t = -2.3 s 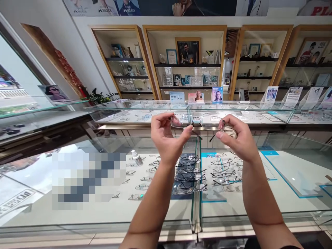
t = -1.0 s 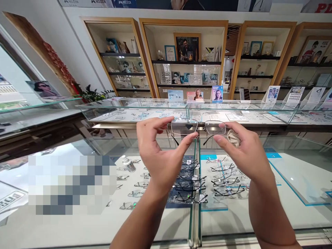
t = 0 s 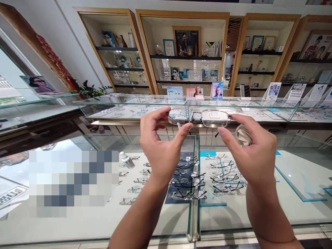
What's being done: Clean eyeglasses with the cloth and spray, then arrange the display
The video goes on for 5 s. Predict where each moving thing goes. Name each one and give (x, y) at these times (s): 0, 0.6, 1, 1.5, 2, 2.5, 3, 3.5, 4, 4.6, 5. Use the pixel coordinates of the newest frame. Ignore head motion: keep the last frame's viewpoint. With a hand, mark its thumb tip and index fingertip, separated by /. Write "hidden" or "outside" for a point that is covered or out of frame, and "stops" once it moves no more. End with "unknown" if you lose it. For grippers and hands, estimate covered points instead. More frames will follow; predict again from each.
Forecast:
thin dark-framed eyeglasses: (198, 117) (199, 118) (199, 118) (201, 119) (201, 118) (199, 117) (200, 116) (204, 116) (205, 117) (202, 120) (196, 116)
beige cleaning cloth: (243, 136) (246, 128) (243, 127) (243, 127) (246, 128) (251, 133) (252, 136) (253, 135) (254, 134) (241, 128) (241, 126)
left hand: (192, 123)/(171, 109) (194, 123)/(172, 111) (197, 124)/(174, 110) (199, 125)/(174, 111) (197, 126)/(172, 108) (192, 120)/(173, 105) (193, 120)/(178, 107) (196, 121)/(183, 112) (195, 122)/(185, 117) (197, 124)/(181, 114) (189, 119)/(173, 107)
right hand: (220, 127)/(224, 116) (231, 115)/(225, 119) (228, 113)/(224, 123) (227, 115)/(225, 124) (230, 115)/(226, 119) (235, 119)/(230, 119) (235, 123)/(231, 118) (236, 122)/(233, 117) (239, 119)/(233, 120) (226, 116)/(227, 126) (228, 118)/(229, 122)

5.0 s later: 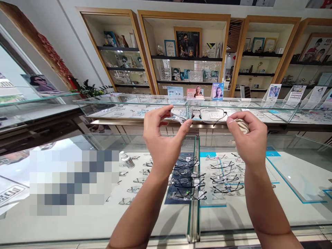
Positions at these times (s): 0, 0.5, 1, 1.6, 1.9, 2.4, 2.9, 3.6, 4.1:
thin dark-framed eyeglasses: (198, 116) (203, 116) (207, 117) (204, 118) (203, 118) (203, 119) (203, 121) (205, 122) (226, 144)
beige cleaning cloth: (242, 127) (248, 129) (249, 130) (242, 124) (244, 124) (247, 129) (238, 134) (237, 145) (239, 151)
left hand: (190, 119)/(175, 107) (193, 120)/(184, 112) (199, 122)/(191, 118) (198, 124)/(183, 116) (197, 124)/(179, 110) (197, 128)/(171, 111) (197, 130)/(172, 114) (198, 127)/(176, 109) (215, 139)/(218, 138)
right hand: (229, 119)/(230, 123) (232, 119)/(234, 123) (234, 119)/(234, 121) (231, 115)/(233, 121) (232, 115)/(231, 116) (237, 112)/(230, 112) (236, 112)/(229, 112) (236, 111)/(223, 117) (224, 140)/(218, 137)

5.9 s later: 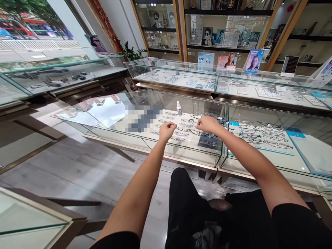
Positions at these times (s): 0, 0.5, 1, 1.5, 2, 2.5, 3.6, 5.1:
beige cleaning cloth: hidden (282, 154) (296, 156) (310, 158) (313, 159) stops
round wire-rimmed eyeglasses: hidden hidden hidden hidden hidden hidden (193, 123) (230, 111)
left hand: (176, 125)/(175, 127) (168, 123)/(168, 126) (169, 124)/(168, 126) (177, 127)/(174, 128) (176, 127)/(174, 127) (175, 128)/(174, 127) (193, 125)/(193, 126) (229, 111)/(224, 114)
right hand: (198, 127)/(200, 128) (284, 143)/(281, 136) unknown

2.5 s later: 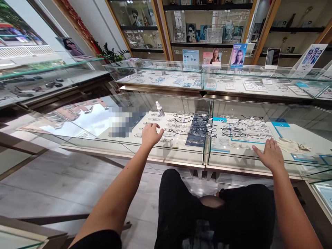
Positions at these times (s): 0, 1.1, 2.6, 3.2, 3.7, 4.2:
round wire-rimmed eyeglasses: hidden (179, 122) (213, 106) (215, 108) (218, 107) (218, 108)
left hand: (162, 129)/(160, 128) (180, 124)/(180, 125) (211, 106)/(208, 110) (213, 111)/(210, 113) (213, 112)/(212, 111) (216, 116)/(215, 115)
right hand: (253, 144)/(268, 139) (254, 149)/(262, 143) (215, 106)/(219, 117) (213, 115)/(214, 118) (231, 104)/(233, 104) (220, 110)/(232, 101)

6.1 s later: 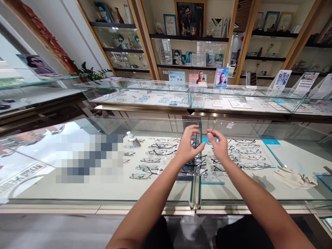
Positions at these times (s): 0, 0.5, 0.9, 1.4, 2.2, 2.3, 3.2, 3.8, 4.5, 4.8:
small white spray bottle: (133, 140) (133, 140) (136, 137) (184, 125) (188, 139) (190, 139) (194, 140) (188, 138) (114, 156) (121, 158)
round wire-rimmed eyeglasses: (210, 129) (213, 129) (212, 129) (211, 128) (203, 135) (203, 136) (206, 133) (207, 135) (232, 135) (250, 149)
left hand: (204, 143)/(199, 134) (140, 130)/(134, 132) (142, 129)/(141, 130) (195, 124)/(189, 126) (187, 127)/(188, 147) (191, 129)/(189, 147) (199, 137)/(189, 150) (188, 129)/(188, 145) (123, 158)/(120, 159) (130, 159)/(124, 159)
right hand: (207, 133)/(205, 132) (209, 132)/(207, 130) (207, 132)/(205, 130) (207, 133)/(204, 131) (201, 138)/(196, 142) (201, 139)/(195, 143) (206, 135)/(200, 137) (207, 134)/(201, 136) (233, 130)/(224, 132) (251, 143)/(242, 144)

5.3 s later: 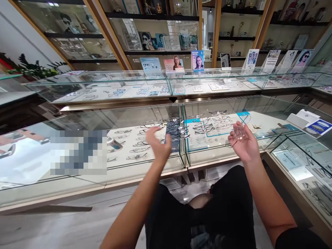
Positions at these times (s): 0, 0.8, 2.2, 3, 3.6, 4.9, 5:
beige cleaning cloth: (258, 130) (247, 136) (184, 130) (181, 117) (184, 106) (179, 87) (177, 85)
round wire-rimmed eyeglasses: (242, 127) (279, 151) (266, 150) (259, 145) (205, 90) (186, 76) (185, 75)
left hand: (167, 136)/(161, 131) (246, 143)/(250, 140) (186, 132)/(185, 129) (184, 112)/(181, 115) (181, 91)/(183, 96) (187, 85)/(189, 95) (186, 84)/(187, 97)
right hand: (243, 122)/(238, 123) (284, 146)/(276, 145) (271, 144)/(264, 143) (262, 138)/(256, 138) (206, 87)/(201, 90) (184, 79)/(175, 80) (184, 79)/(173, 80)

